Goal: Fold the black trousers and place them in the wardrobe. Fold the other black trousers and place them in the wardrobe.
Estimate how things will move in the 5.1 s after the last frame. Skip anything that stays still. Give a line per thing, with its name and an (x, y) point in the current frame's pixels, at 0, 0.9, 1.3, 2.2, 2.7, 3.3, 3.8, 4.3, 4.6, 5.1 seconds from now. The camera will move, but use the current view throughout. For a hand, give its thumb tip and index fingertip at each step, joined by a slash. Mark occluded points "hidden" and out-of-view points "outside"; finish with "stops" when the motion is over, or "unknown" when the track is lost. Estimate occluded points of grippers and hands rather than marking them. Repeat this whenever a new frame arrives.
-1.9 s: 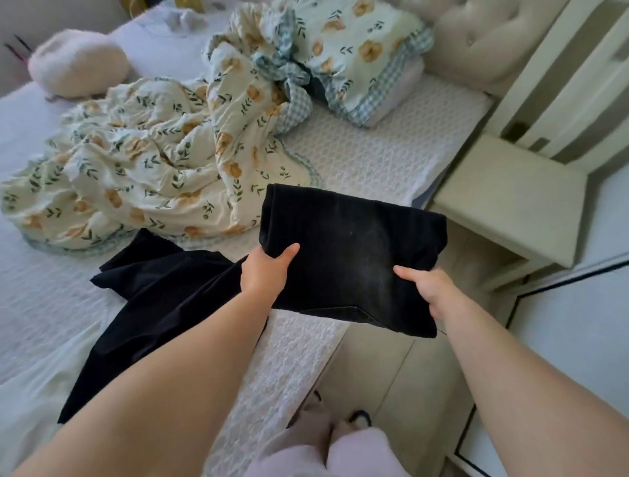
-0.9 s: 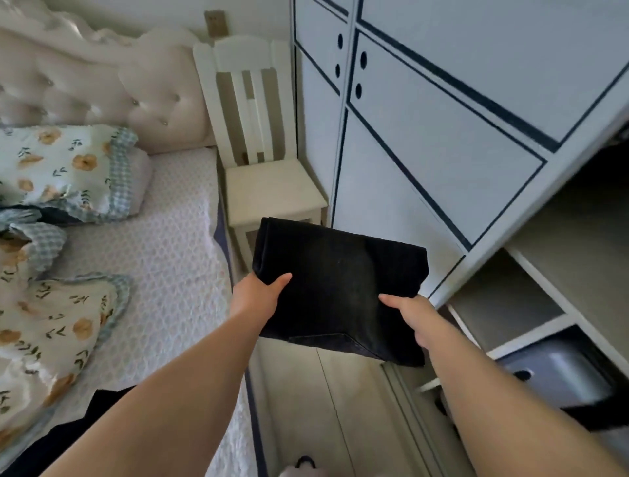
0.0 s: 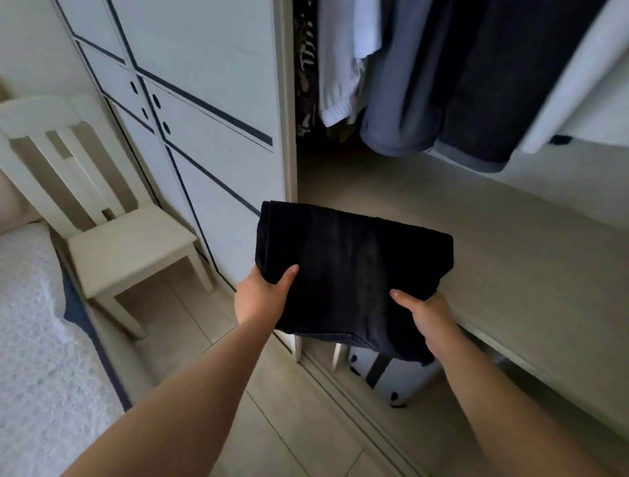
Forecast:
folded faded black jeans: (352, 278) (488, 298) (511, 292) (543, 285) (577, 265) (585, 240) (589, 233) (597, 228) stops
left hand: (294, 261)/(268, 261) (420, 241)/(402, 258) (452, 253)/(442, 217) (500, 299)/(499, 260) (543, 284)/(537, 243) (552, 254)/(547, 220) (555, 246)/(550, 214) (561, 233)/(557, 209) (553, 235)/(556, 207) (487, 247)/(484, 212)
right hand: (388, 289)/(401, 279) (539, 316)/(551, 317) (574, 314)/outside (533, 316)/(566, 294) (574, 300)/(605, 277) (582, 269)/(611, 249) (585, 262)/(614, 241) (588, 253)/(614, 236) (577, 257)/(602, 239) (524, 265)/(542, 243)

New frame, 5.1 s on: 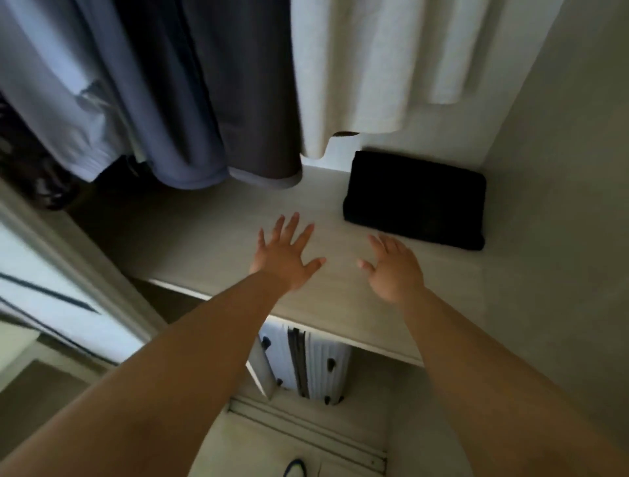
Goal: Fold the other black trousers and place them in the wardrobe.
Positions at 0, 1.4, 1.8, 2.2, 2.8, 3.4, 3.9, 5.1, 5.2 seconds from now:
left hand: (323, 254)/(312, 218) outside unknown
right hand: (360, 257)/(370, 230) outside unknown

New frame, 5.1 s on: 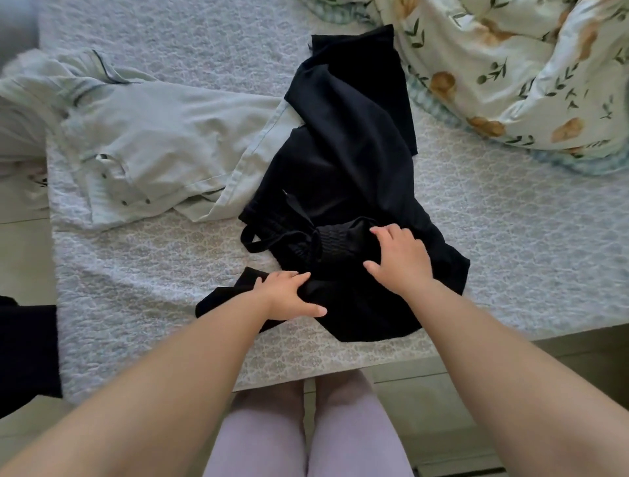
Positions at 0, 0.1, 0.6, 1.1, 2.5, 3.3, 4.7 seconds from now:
black drawstring trousers: (354, 197) (347, 197) (352, 198) (385, 236) (398, 293) (451, 263) hidden
left hand: (323, 307)/(307, 270) (324, 290)/(308, 269) (303, 302)/(296, 252) (348, 251)/(359, 228) (478, 291)/(436, 234) (370, 263)/(388, 240) unknown
right hand: (365, 259)/(373, 224) (340, 265)/(346, 212) (375, 294)/(363, 294) (478, 316)/(452, 313) (504, 270)/(506, 230) outside/(605, 198) unknown

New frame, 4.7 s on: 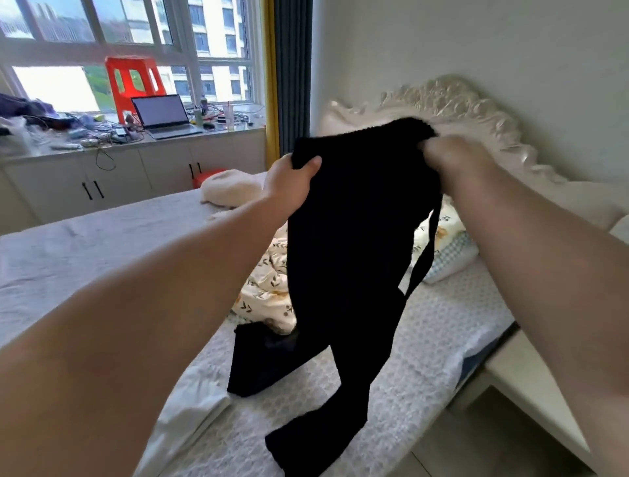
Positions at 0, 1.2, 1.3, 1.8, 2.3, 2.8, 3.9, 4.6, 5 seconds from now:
black drawstring trousers: (349, 270) (330, 351) (332, 348) (380, 293) (374, 258) (383, 177) (339, 283) (330, 295) (334, 315)
left hand: (320, 155)/(318, 160) (334, 294)/(325, 275) (338, 292)/(328, 273) (384, 207)/(369, 201) (381, 155)/(375, 143) (400, 28)/(399, 39) (305, 218)/(288, 226) (316, 317)/(317, 319) (318, 344)/(298, 341)
right hand: (423, 139)/(419, 145) (377, 274)/(381, 279) (376, 276)/(377, 282) (417, 191)/(409, 189) (415, 181)/(409, 167) (447, 30)/(452, 17) (344, 213)/(348, 211) (355, 314)/(355, 310) (356, 335)/(360, 334)

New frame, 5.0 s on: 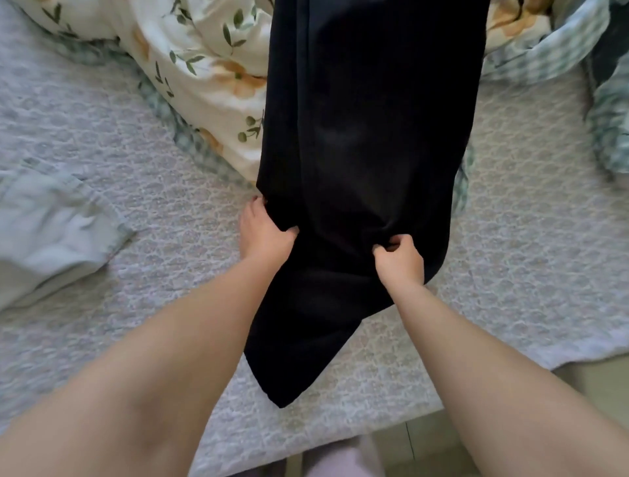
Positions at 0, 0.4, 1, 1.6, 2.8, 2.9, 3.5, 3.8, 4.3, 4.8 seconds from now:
black drawstring trousers: (359, 177) (356, 189) (353, 248) (351, 282) (359, 284) (353, 276) (351, 286) (353, 284) (347, 299) (342, 287)
left hand: (296, 225)/(263, 200) (293, 276)/(288, 274) (277, 427)/(273, 428) (276, 413)/(278, 398) (327, 402)/(331, 378) (356, 397)/(354, 375) (380, 422)/(376, 408) (260, 401)/(258, 397) (234, 453)/(242, 447) (273, 344)/(271, 344)
right hand: (379, 243)/(390, 238) (373, 309)/(424, 303) (380, 387)/(381, 389) (340, 423)/(340, 378) (400, 396)/(410, 382) (416, 401)/(426, 387) (390, 409)/(376, 399) (410, 416)/(406, 416) (383, 455)/(378, 463) (395, 390)/(400, 387)

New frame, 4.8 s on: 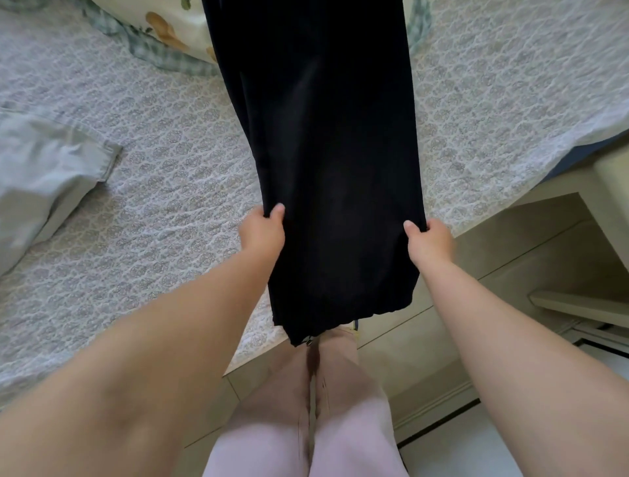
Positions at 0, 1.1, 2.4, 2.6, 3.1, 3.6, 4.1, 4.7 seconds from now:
black drawstring trousers: (329, 133) (324, 159) (314, 64) (316, 75) (313, 79) (308, 79) (310, 93) (306, 81)
left hand: (277, 200)/(277, 209) (294, 346)/(292, 352) (286, 197)/(263, 189) (257, 182)/(258, 191) (267, 218)/(250, 209) (257, 221)/(263, 229) (273, 295)/(264, 303) (234, 285)/(230, 287)
right hand: (412, 220)/(418, 224) (400, 317)/(401, 326) (375, 182)/(386, 180) (381, 167)/(391, 164) (384, 195)/(399, 186) (391, 202)/(400, 196) (400, 297)/(409, 290) (415, 267)/(427, 251)

